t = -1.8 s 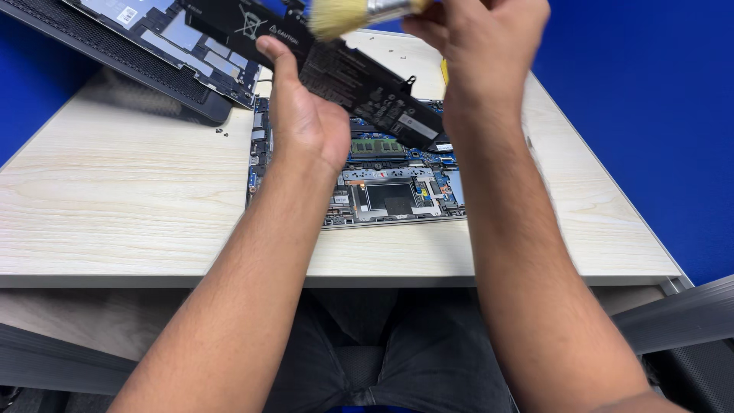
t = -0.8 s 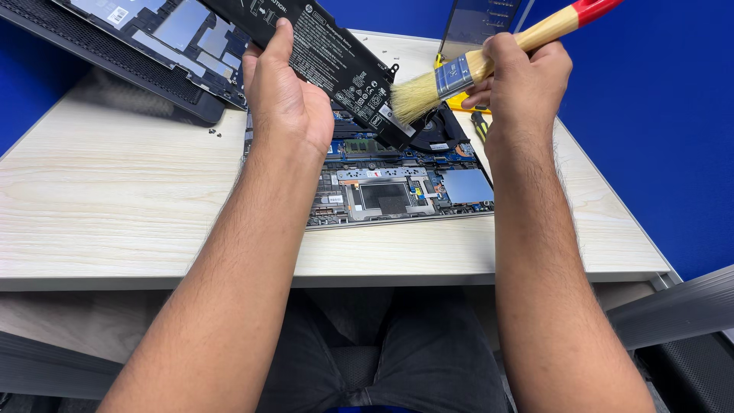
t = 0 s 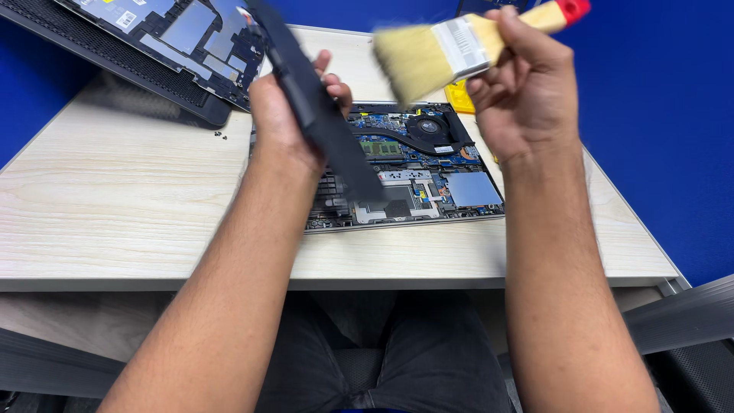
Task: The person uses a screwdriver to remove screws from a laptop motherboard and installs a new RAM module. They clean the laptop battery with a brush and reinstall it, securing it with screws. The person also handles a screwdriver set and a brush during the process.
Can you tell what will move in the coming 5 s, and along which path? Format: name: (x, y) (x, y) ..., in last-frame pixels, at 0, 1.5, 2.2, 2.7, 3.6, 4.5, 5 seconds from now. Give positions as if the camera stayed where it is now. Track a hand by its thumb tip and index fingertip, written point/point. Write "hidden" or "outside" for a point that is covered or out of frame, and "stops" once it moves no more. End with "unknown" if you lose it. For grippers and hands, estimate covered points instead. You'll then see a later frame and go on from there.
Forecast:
black laptop battery: (312, 101) (320, 105) (306, 108) (333, 119) (299, 127) (310, 153) (343, 145)
wooden paintbrush with red tip: (487, 40) (393, 50) (425, 51) (420, 18) (396, 110) (475, 221) hidden
left hand: (285, 58)/(307, 47) (228, 38)/(312, 34) (217, 35)/(304, 22) (253, 44)/(330, 38) (209, 103)/(251, 88) (204, 125)/(286, 96) (193, 108)/(326, 66)
right hand: (507, 19)/(493, 28) (410, 33)/(408, 34) (443, 22)/(440, 32) outside/(432, 10) (396, 80)/(392, 82) (426, 120)/(423, 125) (521, 99)/(496, 86)

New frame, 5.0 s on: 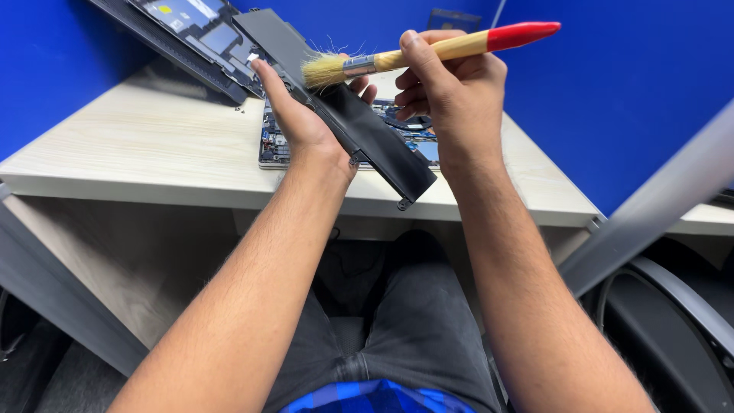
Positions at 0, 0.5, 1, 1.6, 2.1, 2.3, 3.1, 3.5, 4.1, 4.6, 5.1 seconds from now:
black laptop battery: (333, 106) (335, 153) (367, 162) (283, 90) (297, 88) (305, 94) (326, 88) (330, 72) (320, 66) (317, 87) (320, 105)
wooden paintbrush with red tip: (419, 54) (412, 112) (396, 64) (485, 102) (513, 124) (507, 148) (500, 145) stops
left hand: (251, 69)/(323, 61) (251, 133)/(310, 109) (294, 128)/(352, 113) (215, 85)/(267, 62) (226, 76)/(277, 59) (235, 81)/(284, 66) (255, 71)/(305, 57) (263, 49)/(320, 38) (280, 60)/(306, 44) (186, 69)/(288, 68) (250, 78)/(255, 79)
right hand: (408, 39)/(405, 47) (392, 106)/(393, 111) (388, 56)/(384, 67) (479, 97)/(473, 102) (526, 152)/(506, 135) (511, 160)/(496, 152) (384, 95)/(391, 84) (376, 105)/(370, 103) (397, 72)/(394, 67) (390, 87)/(396, 87) (401, 124)/(404, 89)

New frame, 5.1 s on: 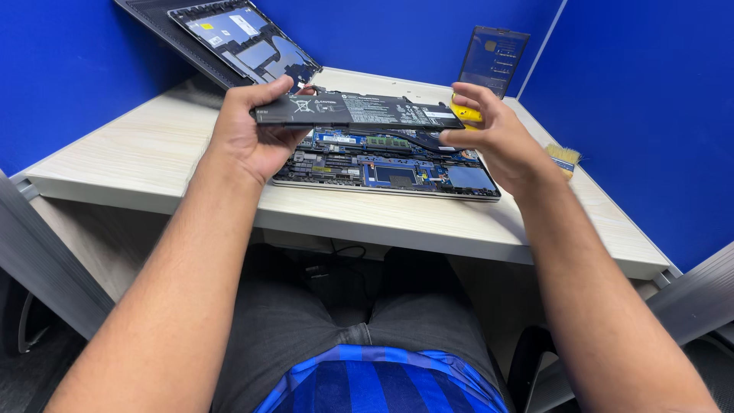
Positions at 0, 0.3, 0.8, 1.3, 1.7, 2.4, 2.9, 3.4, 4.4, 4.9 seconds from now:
black laptop battery: (356, 111) (372, 123) (388, 139) (382, 157) (381, 160) (381, 163) (386, 165) stops
left hand: (284, 81)/(290, 81) (293, 77)/(305, 81) (311, 128)/(306, 111) (312, 144)/(308, 131) (314, 148)/(309, 138) (312, 152)/(307, 147) (306, 153)/(295, 145) (303, 157)/(298, 150) (304, 160)/(306, 145) (307, 168)/(311, 148)
right hand: (443, 135)/(450, 95) (469, 122)/(459, 119) (480, 137)/(481, 124) (469, 156)/(474, 146) (463, 159)/(477, 147) (456, 165)/(467, 162) (471, 168)/(475, 165) (466, 163)/(474, 164) (467, 163)/(478, 159) (469, 167)/(479, 166)

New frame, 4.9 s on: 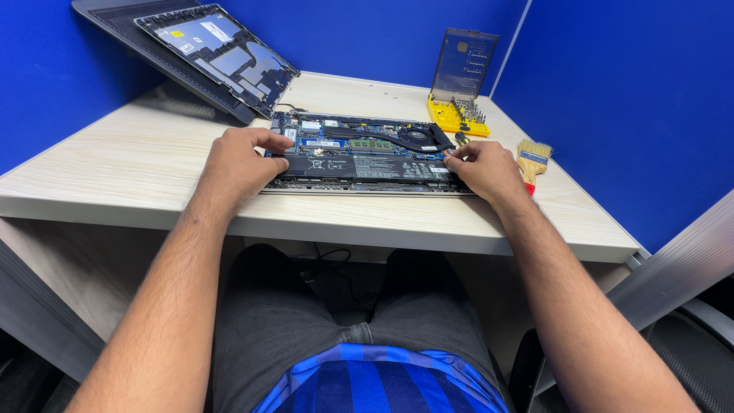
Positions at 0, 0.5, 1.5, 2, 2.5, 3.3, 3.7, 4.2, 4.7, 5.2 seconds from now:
left hand: (285, 170)/(289, 149) (304, 143)/(307, 131) (302, 148)/(310, 148) (299, 148)/(310, 148) (299, 148)/(310, 147) (318, 150)/(298, 133) (319, 149)/(299, 134) (323, 152)/(302, 130) (330, 151)/(305, 129) (333, 152)/(305, 129)
right hand: (446, 163)/(455, 163) (357, 142)/(359, 134) (331, 148)/(334, 140) (330, 150)/(333, 139) (330, 147)/(335, 141) (360, 128)/(362, 128) (371, 139)/(376, 138) (364, 146)/(372, 145) stops

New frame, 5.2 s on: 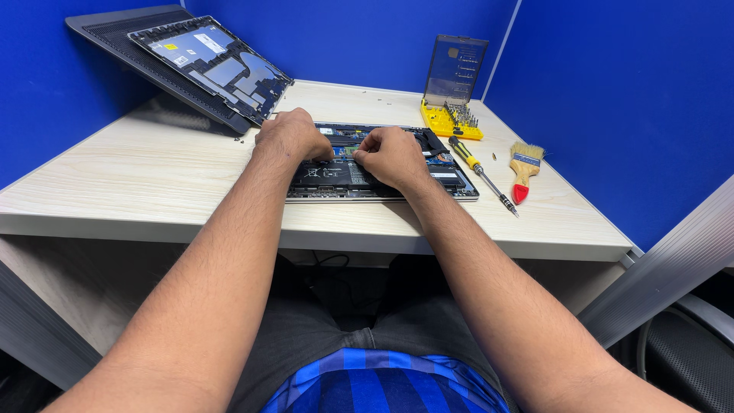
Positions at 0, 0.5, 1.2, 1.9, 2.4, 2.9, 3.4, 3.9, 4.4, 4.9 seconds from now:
yellow and black screwdriver: (479, 171) (479, 171) (479, 171) (479, 171) (473, 170) (468, 170) (482, 102) (408, 108) (393, 97) (335, 125)
small metal screwdriver bit: (517, 216) (517, 216) (517, 216) (517, 216) hidden hidden hidden (335, 136) (365, 151) (393, 165)
left hand: (328, 160)/(299, 138) (301, 151)/(276, 132) (325, 153)/(301, 137) (327, 156)/(299, 143) (326, 154)/(303, 145) (338, 153)/(326, 149) (238, 134)/(221, 128) (248, 148)/(239, 143) (350, 101)/(354, 106) (294, 90)/(305, 84)
right hand: (357, 157)/(364, 157) (356, 155)/(364, 154) (357, 157)/(361, 156) (353, 159)/(359, 160) (415, 140)/(423, 138) (465, 170)/(476, 162) (474, 102)/(473, 112) (405, 105)/(402, 106) (395, 101)/(391, 110) (391, 164)/(393, 169)

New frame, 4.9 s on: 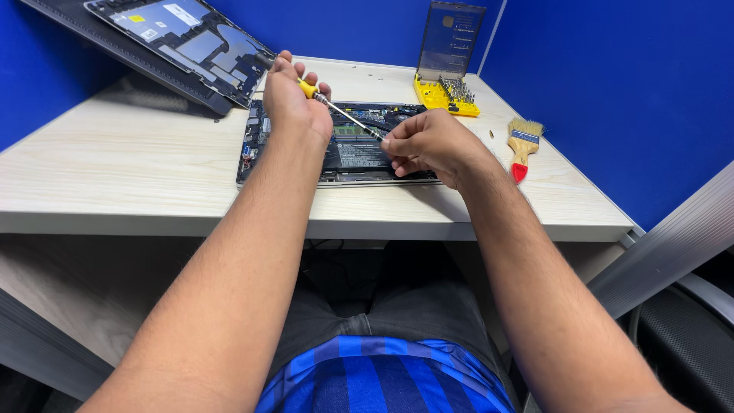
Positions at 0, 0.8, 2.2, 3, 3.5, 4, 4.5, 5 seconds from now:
yellow and black screwdriver: (321, 99) (315, 97) (327, 93) (320, 83) (320, 82) (355, 89) (351, 69) (348, 70)
small metal screwdriver bit: (491, 133) (491, 133) hidden (354, 70) (365, 68) (391, 75) (414, 83) (391, 67)
small metal screwdriver bit: (385, 142) (379, 134) (474, 157) hidden hidden hidden hidden hidden
left hand: (277, 61)/(289, 53) (309, 78)/(320, 65) (326, 65)/(340, 64) (350, 65)/(353, 65) (350, 66)/(354, 66) (386, 72)/(393, 73) (388, 62)/(385, 66) (376, 56)/(387, 67)
right hand: (383, 141)/(386, 147) (383, 139)/(385, 149) (482, 133)/(496, 125) (363, 71)/(357, 62) (380, 61)/(378, 57) (392, 75)/(392, 87) (413, 81)/(404, 72) (402, 64)/(399, 56)

